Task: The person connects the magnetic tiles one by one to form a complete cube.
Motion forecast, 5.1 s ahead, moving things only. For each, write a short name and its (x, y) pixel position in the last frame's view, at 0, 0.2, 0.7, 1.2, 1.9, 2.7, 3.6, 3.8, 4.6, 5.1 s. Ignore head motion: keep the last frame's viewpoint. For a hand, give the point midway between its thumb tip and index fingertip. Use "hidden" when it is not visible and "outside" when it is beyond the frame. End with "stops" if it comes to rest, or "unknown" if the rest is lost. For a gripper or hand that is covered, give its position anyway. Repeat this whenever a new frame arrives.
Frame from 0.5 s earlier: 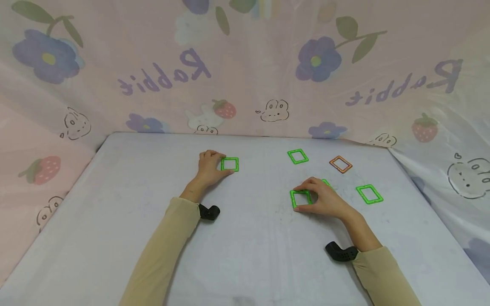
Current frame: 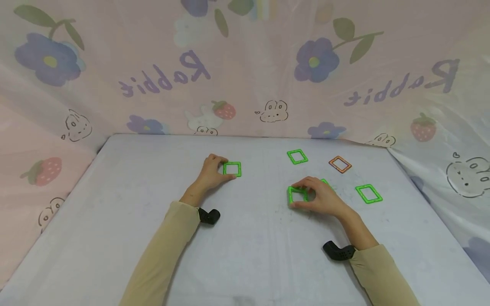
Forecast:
green square magnetic tile: (232, 169) (234, 171) (237, 173) (241, 175) (246, 178) (252, 182) (255, 184) stops
green square magnetic tile: (298, 196) (296, 194) (291, 192) (289, 191) (285, 189) (282, 186) (276, 183) (275, 182) (270, 181) (271, 181)
left hand: (233, 169) (235, 171) (238, 174) (241, 175) (247, 179) (253, 183) (256, 185) stops
right hand: (295, 197) (293, 194) (288, 192) (286, 191) (284, 189) (283, 184) (280, 179) (279, 178) stops

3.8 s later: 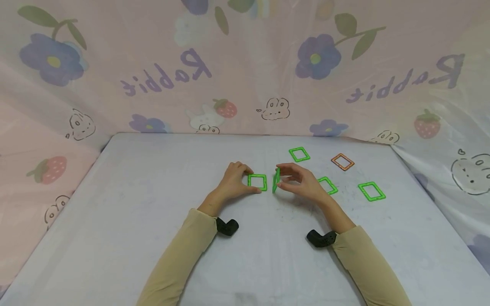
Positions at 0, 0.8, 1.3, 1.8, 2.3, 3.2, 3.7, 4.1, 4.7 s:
green square magnetic tile: (257, 183) (258, 183) (258, 183) (259, 184) (260, 187) (263, 190) stops
green square magnetic tile: (276, 180) (272, 179) (272, 179) (273, 178) (270, 178) (267, 176) stops
left hand: (259, 183) (259, 184) (259, 184) (257, 187) (256, 190) (256, 193) (257, 195) (257, 195) (259, 182)
right hand: (281, 176) (277, 175) (278, 175) (279, 175) (278, 176) (276, 173) (275, 172) stops

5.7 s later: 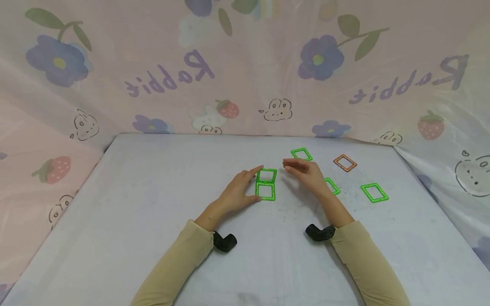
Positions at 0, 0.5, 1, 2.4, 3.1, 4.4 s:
green square magnetic tile: (302, 155) (302, 155) (301, 155) (299, 161) (299, 164) (295, 171)
right hand: (287, 165) (300, 154) (306, 149) (303, 158) (303, 162) (298, 169)

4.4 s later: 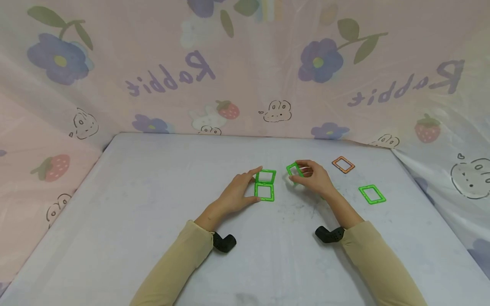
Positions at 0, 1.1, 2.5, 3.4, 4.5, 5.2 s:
green square magnetic tile: (295, 172) (290, 177) (283, 184) (279, 187) stops
right hand: (297, 169) (295, 176) (286, 184) (282, 185) (278, 182) (280, 181)

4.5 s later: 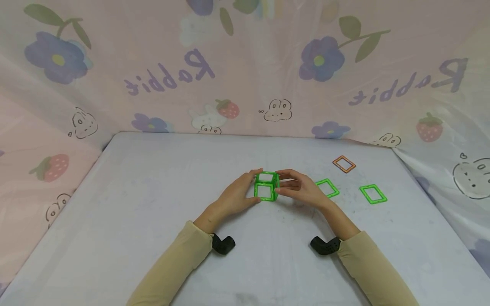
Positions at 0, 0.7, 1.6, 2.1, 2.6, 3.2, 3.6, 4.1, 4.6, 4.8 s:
green square magnetic tile: (276, 185) (277, 185) (277, 183) (276, 181) (274, 179) (273, 178) (272, 177) (270, 176) stops
left hand: (264, 185) (265, 184) (265, 182) (264, 181) (262, 177) stops

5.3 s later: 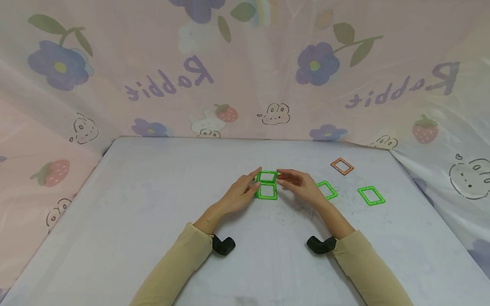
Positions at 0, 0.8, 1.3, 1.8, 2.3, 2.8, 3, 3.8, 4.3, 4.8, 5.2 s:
green square magnetic tile: (325, 190) (325, 190) (325, 190) (325, 190) (324, 190) (321, 191) (320, 190) (308, 186) (297, 185) (292, 185) (289, 185)
right hand: (281, 177) (301, 179) (311, 179) (317, 183) (321, 185) (322, 188) (321, 187) (308, 185) (299, 182) (294, 181) (292, 180)

